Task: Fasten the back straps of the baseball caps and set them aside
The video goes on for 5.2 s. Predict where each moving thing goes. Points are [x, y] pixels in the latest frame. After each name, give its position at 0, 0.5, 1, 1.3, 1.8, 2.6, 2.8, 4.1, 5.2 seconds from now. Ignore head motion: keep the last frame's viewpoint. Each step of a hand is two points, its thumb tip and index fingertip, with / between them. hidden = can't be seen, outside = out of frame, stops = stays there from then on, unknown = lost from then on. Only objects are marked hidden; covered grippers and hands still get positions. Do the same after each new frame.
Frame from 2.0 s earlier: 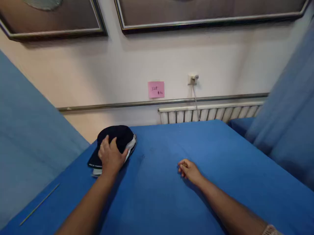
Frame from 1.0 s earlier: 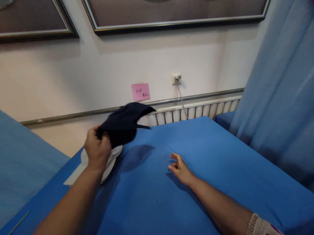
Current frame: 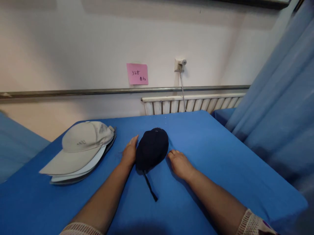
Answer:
left hand: [138, 145]/[139, 136] [140, 176]/[146, 179] [149, 172]/[155, 164] [155, 165]/[156, 163] [157, 168]/[152, 168] [145, 173]/[151, 171] [150, 180]/[155, 181] [153, 171]/[152, 172] [154, 168]/[153, 170]
right hand: [174, 162]/[166, 161] [160, 177]/[149, 169] [166, 167]/[159, 158] [165, 165]/[158, 160] [160, 173]/[153, 168] [163, 166]/[163, 162] [163, 167]/[162, 162] [164, 167]/[164, 164] [161, 171]/[162, 168]

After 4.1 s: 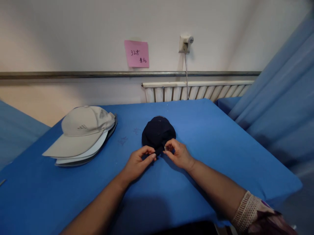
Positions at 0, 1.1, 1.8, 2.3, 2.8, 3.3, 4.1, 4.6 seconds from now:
left hand: [155, 155]/[155, 156] [156, 152]/[155, 154] [156, 153]/[156, 155] [156, 153]/[155, 155] [157, 155]/[157, 157] [157, 156]/[156, 159] [159, 155]/[159, 158] [163, 144]/[164, 146]
right hand: [166, 151]/[166, 149] [163, 155]/[164, 153] [163, 156]/[164, 153] [163, 156]/[163, 154] [163, 156]/[163, 154] [163, 156]/[163, 154] [163, 158]/[162, 155] [167, 146]/[165, 143]

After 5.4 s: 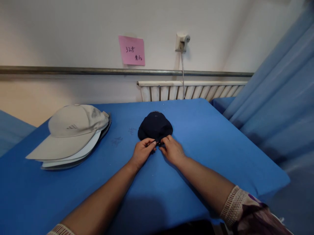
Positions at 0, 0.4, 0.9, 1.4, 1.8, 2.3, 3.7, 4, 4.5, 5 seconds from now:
left hand: [157, 142]/[157, 144] [158, 144]/[158, 145] [155, 147]/[154, 147] [155, 147]/[154, 148] [157, 149]/[157, 151] [158, 150]/[159, 153] [158, 149]/[158, 148] [157, 148]/[158, 149] [157, 151]/[158, 152] [157, 151]/[158, 153]
right hand: [161, 148]/[161, 143] [160, 147]/[161, 144] [164, 146]/[162, 145] [163, 144]/[164, 144] [165, 144]/[164, 141] [162, 146]/[162, 145] [163, 148]/[162, 146] [163, 150]/[160, 148] [162, 151]/[161, 150] [162, 151]/[160, 151]

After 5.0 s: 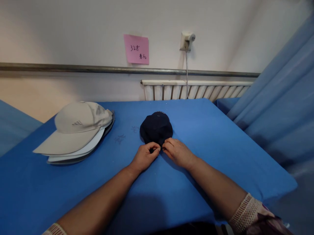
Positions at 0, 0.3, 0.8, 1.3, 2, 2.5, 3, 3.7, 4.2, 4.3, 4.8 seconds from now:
left hand: [160, 150]/[161, 151] [160, 150]/[161, 151] [161, 149]/[161, 150] [162, 149]/[163, 149] [161, 150]/[160, 151] [161, 149]/[160, 149] [162, 148]/[161, 147] [161, 146]/[162, 145] [160, 146]/[159, 147] [161, 146]/[159, 147] [161, 148]/[161, 149]

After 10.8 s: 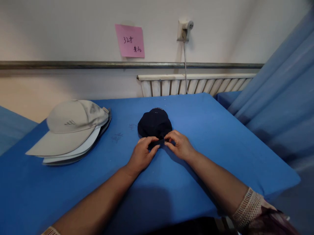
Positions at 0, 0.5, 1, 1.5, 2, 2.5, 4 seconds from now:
left hand: [158, 146]/[159, 140] [157, 146]/[159, 145] [159, 146]/[160, 146] [160, 145]/[160, 143] [160, 145]/[159, 144] [158, 144]/[159, 143] [164, 148]/[164, 144]

